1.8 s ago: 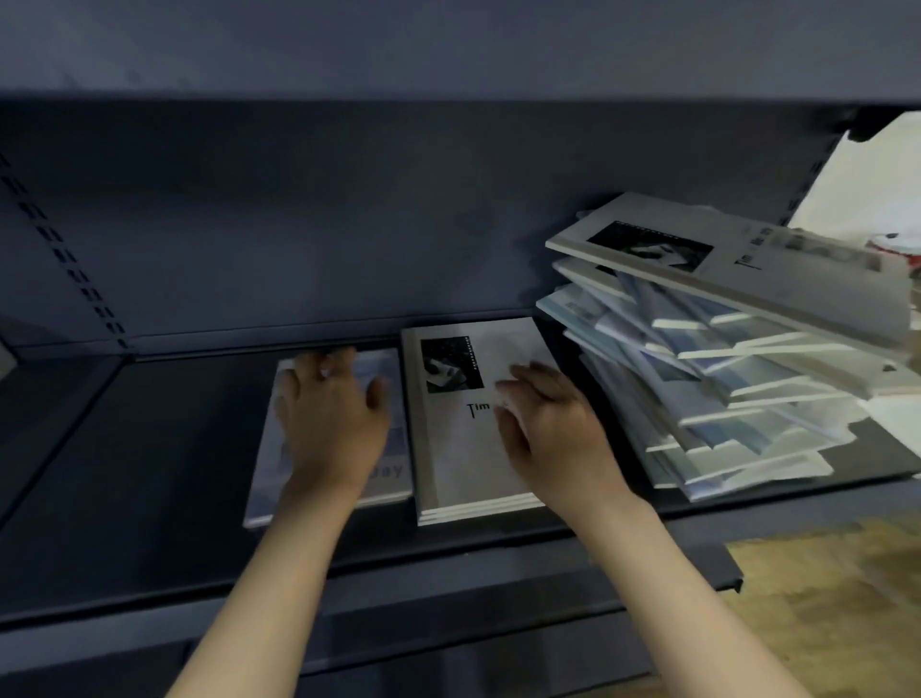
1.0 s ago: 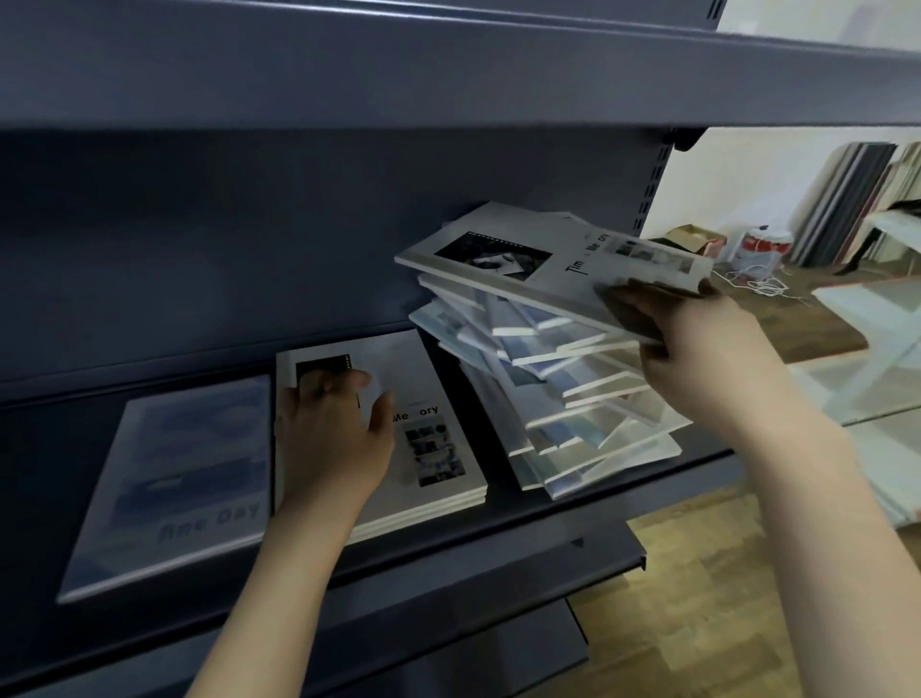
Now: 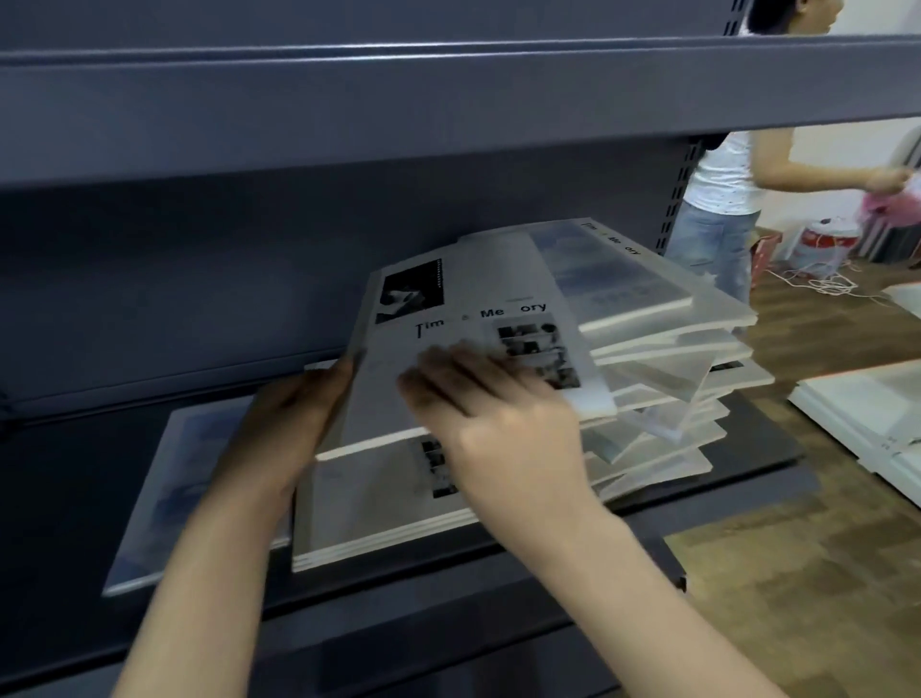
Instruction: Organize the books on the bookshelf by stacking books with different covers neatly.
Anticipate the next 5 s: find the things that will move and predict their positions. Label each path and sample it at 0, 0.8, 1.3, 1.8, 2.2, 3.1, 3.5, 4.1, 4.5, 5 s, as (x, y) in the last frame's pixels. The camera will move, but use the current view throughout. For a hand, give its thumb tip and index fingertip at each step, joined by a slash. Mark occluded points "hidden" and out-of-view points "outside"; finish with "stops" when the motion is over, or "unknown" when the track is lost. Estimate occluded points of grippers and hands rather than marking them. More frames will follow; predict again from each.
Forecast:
white Time & Memory notebook with beige spine: (460, 338) (396, 440) stops
blue Fine Day notebook: (597, 276) (597, 276) (597, 276) (597, 276) (597, 276) (436, 308) (295, 397) (174, 472) (192, 482) (199, 475)
left hand: (362, 345)/(376, 375) (311, 453)/(295, 495) (320, 468)/(316, 496) (321, 459)/(317, 469) (326, 363)/(324, 368) (282, 337)/(358, 381) (278, 383)/(299, 389) (138, 418)/(122, 460) (158, 431)/(122, 481) (180, 426)/(139, 470)
right hand: (452, 393)/(418, 383) (407, 507)/(369, 491) (381, 530)/(375, 494) (380, 529)/(377, 502) (415, 340)/(413, 299) (402, 378)/(386, 339) (309, 492)/(272, 456) (318, 490)/(307, 425) (326, 494)/(318, 458) (328, 497)/(319, 469)

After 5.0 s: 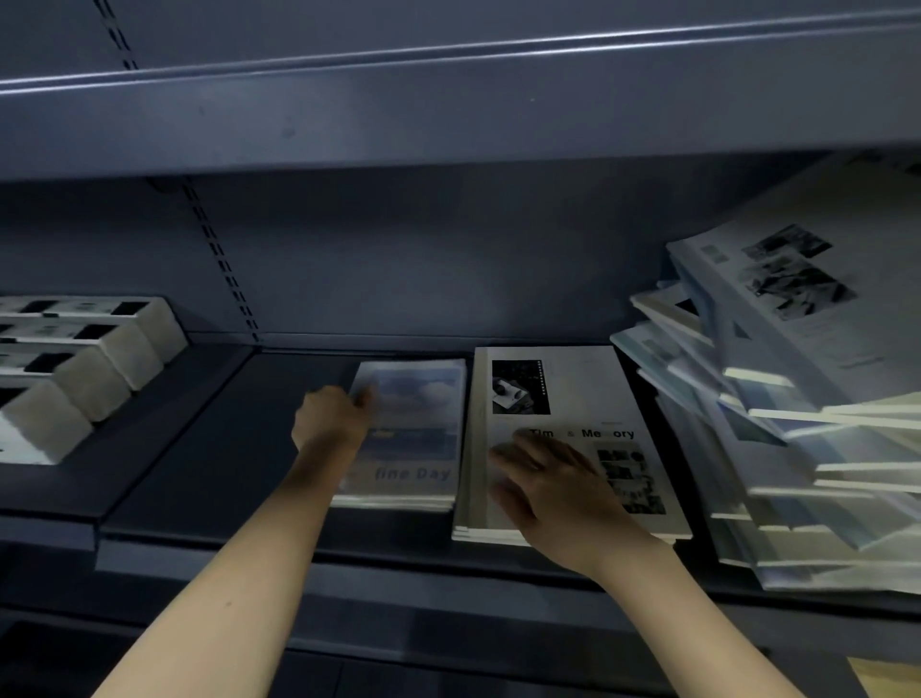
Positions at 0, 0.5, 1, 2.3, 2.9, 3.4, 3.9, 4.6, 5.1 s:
blue Fine Day notebook: (403, 429) (403, 433) (455, 427) stops
white notebook with photo collage cover: (827, 288) (827, 288) (827, 288) outside (576, 398) (582, 437) (577, 439) (585, 439) (588, 431)
left hand: (373, 380)/(336, 409) (373, 382)/(335, 410) (443, 352)/(427, 351) (661, 297)/(678, 384) (479, 405)/(491, 360) (515, 432)/(519, 401) (509, 429)/(479, 440) (688, 563)/(679, 489) (683, 567)/(657, 507)
right hand: (502, 482)/(484, 451) (508, 483)/(485, 445) (521, 439)/(510, 394) (720, 419)/(715, 378) (549, 425)/(546, 388) (684, 343)/(676, 325) (685, 357)/(714, 335) (692, 352)/(715, 322) (695, 355)/(715, 316)

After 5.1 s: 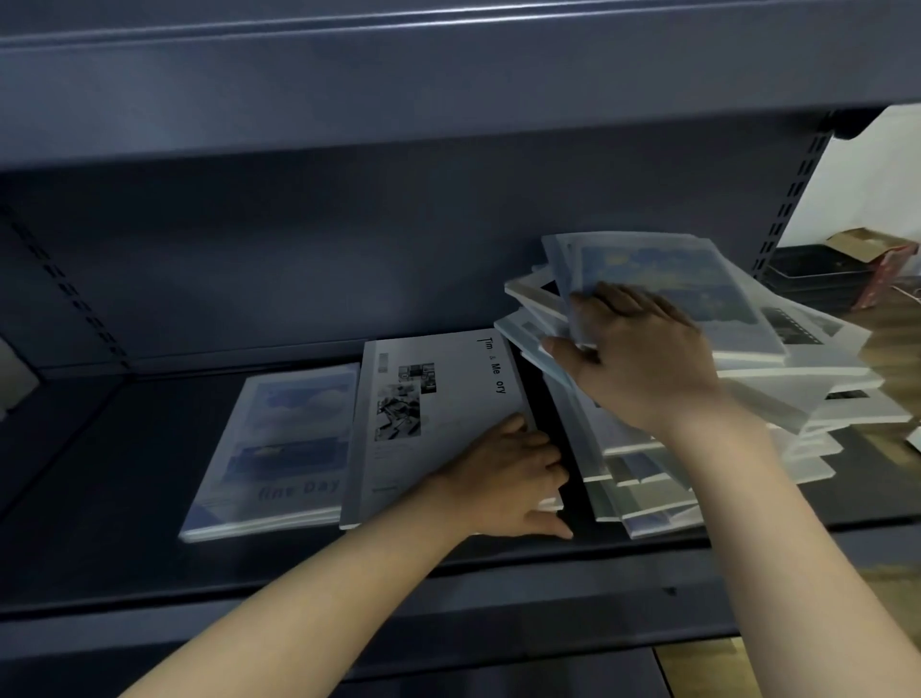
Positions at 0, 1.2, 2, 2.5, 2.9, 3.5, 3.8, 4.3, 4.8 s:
notebook with blue and yellow starry painting: (669, 295) (658, 295) (484, 351) (336, 378) (253, 424) (252, 440) (251, 446) stops
left hand: (568, 532)/(545, 480) (495, 486)/(480, 403) (390, 308)/(445, 353) (312, 350)/(335, 365) (229, 395)/(239, 419) (240, 405)/(229, 418) (236, 413)/(227, 430) (258, 395)/(223, 418) (411, 385)/(398, 376)
right hand: (547, 333)/(568, 294) (543, 333)/(563, 283) (437, 405)/(413, 374) (396, 523)/(388, 422) (376, 491)/(405, 437) (377, 494)/(407, 437) (381, 494)/(408, 435) (394, 489)/(401, 447) (506, 388)/(532, 268)

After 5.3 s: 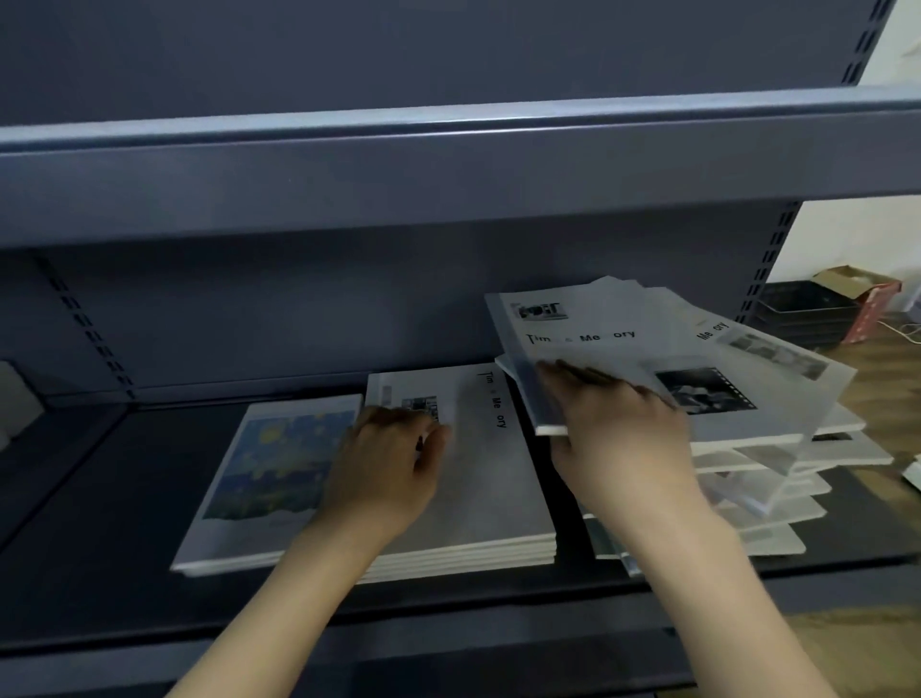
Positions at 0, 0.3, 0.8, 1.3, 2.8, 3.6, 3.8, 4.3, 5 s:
white Time & Memory notebook with blue spine: (626, 360) (557, 362) (389, 443) (427, 419) (405, 463) (432, 443) (446, 454) (434, 457) (386, 525)
white Time & Memory notebook with beige spine: (755, 360) (755, 360) (755, 360) (701, 384) (627, 398) (489, 338) (472, 338) (454, 337) (389, 406)
left hand: (443, 424)/(432, 451) (401, 352)/(432, 407) (348, 406)/(356, 387) (378, 393)/(391, 381) (344, 418)/(361, 409) (391, 406)/(397, 398) (402, 416)/(397, 406) (387, 413)/(356, 440) (333, 406)/(334, 417)
right hand: (570, 450)/(547, 383) (504, 430)/(473, 368) (368, 580)/(360, 470) (558, 422)/(576, 319) (613, 465)/(574, 366) (608, 411)/(543, 309) (595, 405)/(533, 309) (584, 415)/(521, 312) (443, 428)/(397, 390)

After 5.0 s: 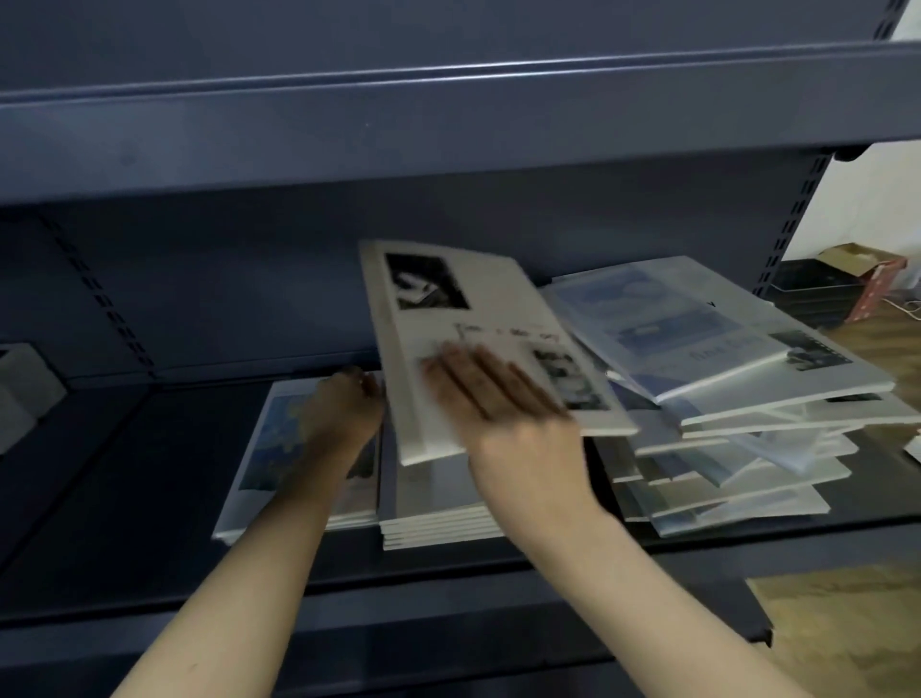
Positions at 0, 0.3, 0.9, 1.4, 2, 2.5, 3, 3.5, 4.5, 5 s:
white Time & Memory notebook with beige spine: (482, 345) (485, 419) (475, 417) (476, 414) (470, 416) (467, 418) (469, 419) stops
blue Fine Day notebook: (665, 328) (665, 328) (665, 328) (665, 328) (665, 328) (665, 328) (665, 328) (665, 328) (620, 351) (474, 392)
left hand: (358, 381)/(359, 393) (315, 372)/(321, 376) (424, 472)/(419, 438) (454, 519)/(439, 446) (448, 507)/(419, 431) (454, 508)/(433, 425) (451, 517)/(439, 428) (462, 514)/(434, 425) (484, 420)/(460, 335) (398, 431)/(436, 371)
right hand: (484, 393)/(435, 357) (469, 463)/(433, 442) (432, 535)/(428, 467) (409, 521)/(430, 483) (488, 517)/(496, 407) (485, 508)/(497, 406) (487, 513)/(495, 417) (492, 519)/(499, 418) (595, 407)/(572, 358) (480, 436)/(452, 412)

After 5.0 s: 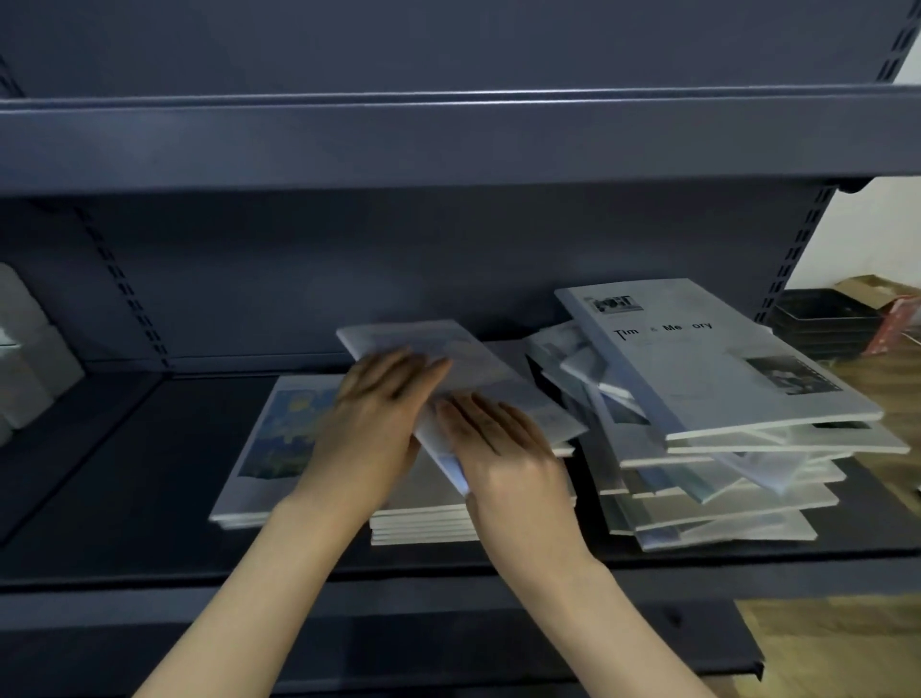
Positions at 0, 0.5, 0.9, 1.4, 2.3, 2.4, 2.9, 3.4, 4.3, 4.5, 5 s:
blue Fine Day notebook: (460, 391) (358, 385) (324, 423) (319, 426) (300, 435) (296, 439) (305, 435) stops
white Time & Memory notebook with blue spine: (705, 354) (705, 354) (705, 354) (705, 354) (705, 354) (705, 354) (705, 354) (705, 354) (687, 367) (671, 372) (547, 349)
left hand: (393, 429)/(433, 373) (247, 407)/(320, 358) (259, 419)/(310, 387) (340, 438)/(333, 401) (303, 531)/(337, 437) (297, 532)/(330, 442) (320, 508)/(335, 442) (443, 461)/(436, 420) (540, 476)/(509, 441) (535, 475)/(509, 434) (425, 449)/(423, 427)
right hand: (469, 438)/(445, 413) (442, 469)/(458, 392) (429, 461)/(436, 445) (424, 452)/(431, 439) (427, 465)/(440, 476) (424, 464)/(438, 473) (421, 461)/(450, 432) (592, 399)/(633, 329) (643, 434)/(657, 347) (678, 471)/(645, 396) (594, 395)/(534, 355)

